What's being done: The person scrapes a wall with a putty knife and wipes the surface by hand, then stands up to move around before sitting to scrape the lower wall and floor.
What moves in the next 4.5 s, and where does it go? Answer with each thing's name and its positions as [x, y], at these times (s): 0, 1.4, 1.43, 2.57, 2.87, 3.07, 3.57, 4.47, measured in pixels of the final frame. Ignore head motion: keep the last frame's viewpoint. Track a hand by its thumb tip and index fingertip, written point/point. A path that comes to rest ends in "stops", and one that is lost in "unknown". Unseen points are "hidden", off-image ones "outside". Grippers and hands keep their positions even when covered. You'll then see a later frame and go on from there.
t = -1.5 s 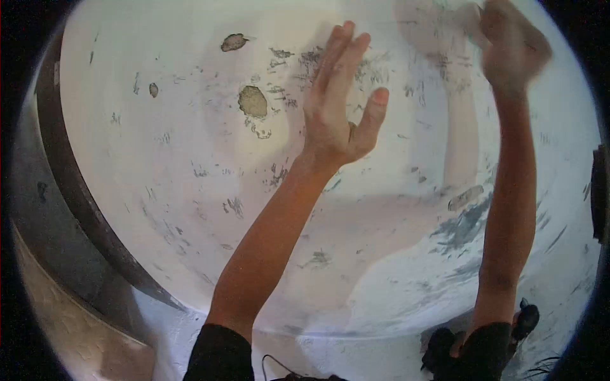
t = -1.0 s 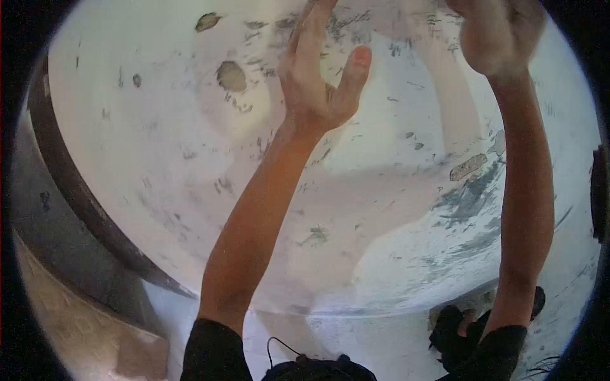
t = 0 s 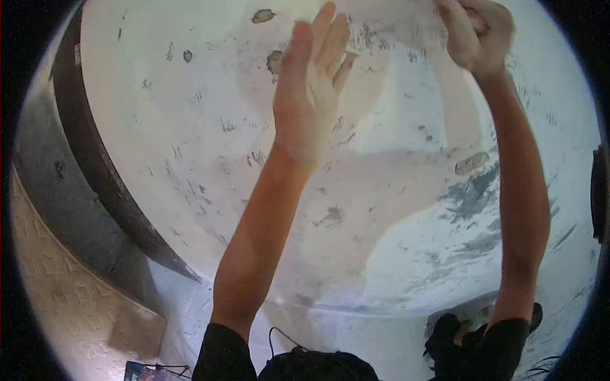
putty knife with wooden handle: hidden [469, 29] [458, 33] hidden hidden [454, 7] [439, 1] [404, 278]
left hand: [305, 26]/[340, 15] [272, 51]/[342, 16] [273, 47]/[342, 14] [253, 36]/[324, 6] [289, 67]/[352, 28] [254, 83]/[311, 29] [237, 75]/[290, 23] [248, 295]/[265, 285]
right hand: outside/[459, 30] [433, 30]/[452, 43] [431, 28]/[451, 39] [432, 21]/[447, 32] [403, 22]/[424, 28] [400, 46]/[426, 48] [380, 62]/[391, 54] [388, 293]/[398, 299]

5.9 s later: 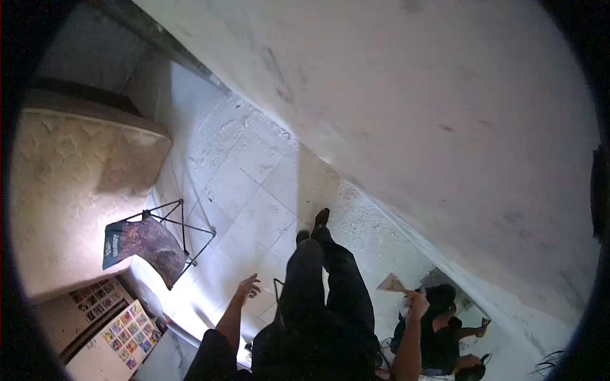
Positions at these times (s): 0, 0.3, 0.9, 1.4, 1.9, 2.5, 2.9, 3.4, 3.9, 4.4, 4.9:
putty knife with wooden handle: [398, 288] [377, 258] [395, 262] [385, 234] [378, 209] [407, 240] [371, 203] [407, 247] hidden hidden hidden
left hand: [255, 274]/[259, 281] [284, 280]/[287, 285] [290, 241]/[271, 224] [286, 233]/[267, 221] [288, 220]/[273, 206] [285, 218]/[280, 206] [292, 201]/[292, 187] [356, 222]/[363, 204] [352, 213]/[357, 194] [346, 207]/[351, 188] [346, 203]/[349, 182]
right hand: [422, 288]/[411, 294] [389, 261]/[387, 266] [395, 267]/[396, 269] [388, 237]/[390, 241] [370, 213]/[380, 215] [401, 243]/[403, 243] [367, 209]/[369, 206] [395, 247]/[398, 248] [340, 197]/[342, 195] [384, 229]/[390, 229] [325, 171]/[330, 167]

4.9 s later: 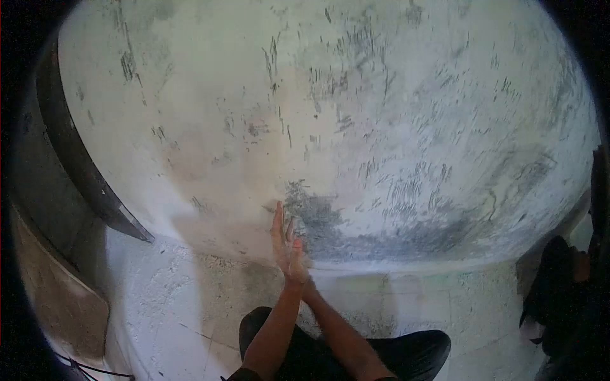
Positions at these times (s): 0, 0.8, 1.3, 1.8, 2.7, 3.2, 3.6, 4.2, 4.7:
putty knife with wooden handle: hidden hidden [438, 293] [434, 221] [440, 195] [465, 170] [424, 208] [463, 162] [415, 271]
left hand: [295, 238]/[280, 207] [306, 237]/[284, 207] [310, 244]/[291, 210] [281, 250]/[276, 216] [278, 257]/[277, 223] [275, 255]/[275, 220] [272, 257]/[274, 223] [274, 252]/[270, 220] [289, 250]/[285, 218]
right hand: [285, 277]/[292, 271] [283, 299]/[289, 297] [419, 309]/[412, 312] [434, 240]/[420, 258] [451, 205]/[433, 231] [463, 195]/[444, 216] [433, 221]/[412, 244] [467, 189]/[444, 203] [419, 291]/[407, 297]

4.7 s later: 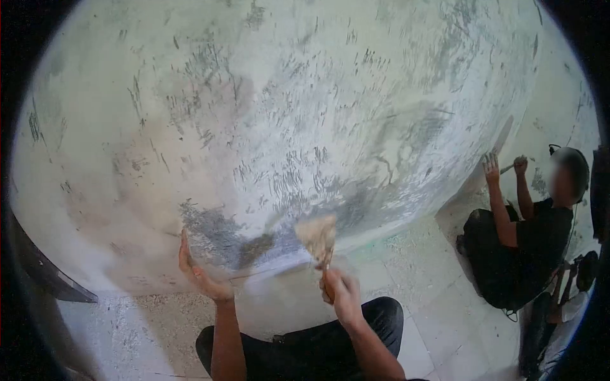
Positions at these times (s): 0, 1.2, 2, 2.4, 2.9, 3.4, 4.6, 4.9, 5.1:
putty knife with wooden handle: [322, 252] [418, 187] [402, 208] [365, 242] [319, 200] [334, 212] [334, 206] [316, 208] [333, 204]
left hand: [194, 267]/[183, 239] [263, 259]/[250, 242] [269, 257]/[250, 234] [268, 210]/[251, 190] [258, 234]/[230, 210] [227, 243]/[191, 217] [241, 243]/[211, 213] [237, 243]/[209, 215] unknown
right hand: [332, 269]/[325, 278] [468, 172]/[451, 186] [451, 198]/[433, 215] [420, 224]/[405, 243] [388, 177]/[377, 200] [398, 204]/[380, 224] [394, 203]/[378, 224] [390, 196]/[375, 218] [398, 205]/[379, 223]

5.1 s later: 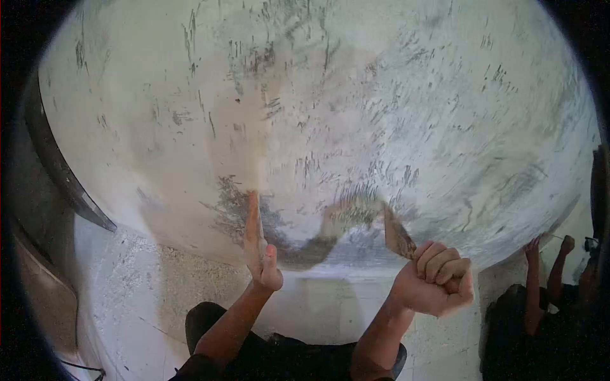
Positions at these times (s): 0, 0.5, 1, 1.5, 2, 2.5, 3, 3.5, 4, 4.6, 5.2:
putty knife with wooden handle: [406, 246] [362, 241] [392, 254] [357, 241] [368, 243] [392, 250] [387, 263] [361, 262] [348, 261] [263, 230] [566, 302]
right hand: [477, 278]/[447, 289] [442, 243]/[416, 264] [465, 288]/[434, 299] [433, 267]/[404, 282] [448, 265]/[416, 281] [473, 301]/[433, 301] [430, 288]/[410, 296] [414, 282]/[387, 288] [386, 287]/[373, 295] [306, 250]/[303, 269] unknown

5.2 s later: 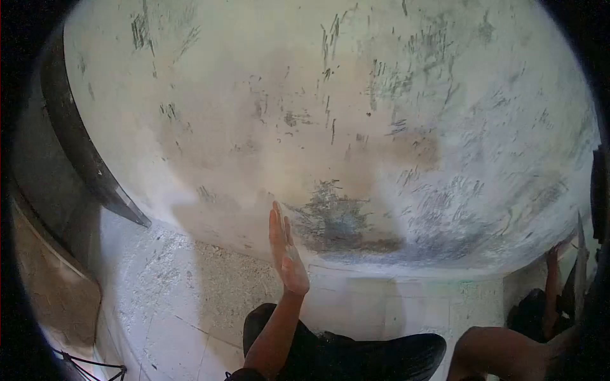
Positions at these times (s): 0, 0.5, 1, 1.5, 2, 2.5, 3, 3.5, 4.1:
putty knife with wooden handle: [580, 276] [566, 267] [548, 256] [439, 218] [382, 243] [394, 238] [418, 245] [415, 252] [359, 314]
left hand: [285, 260]/[268, 209] [272, 260]/[256, 210] [266, 264]/[252, 212] unknown

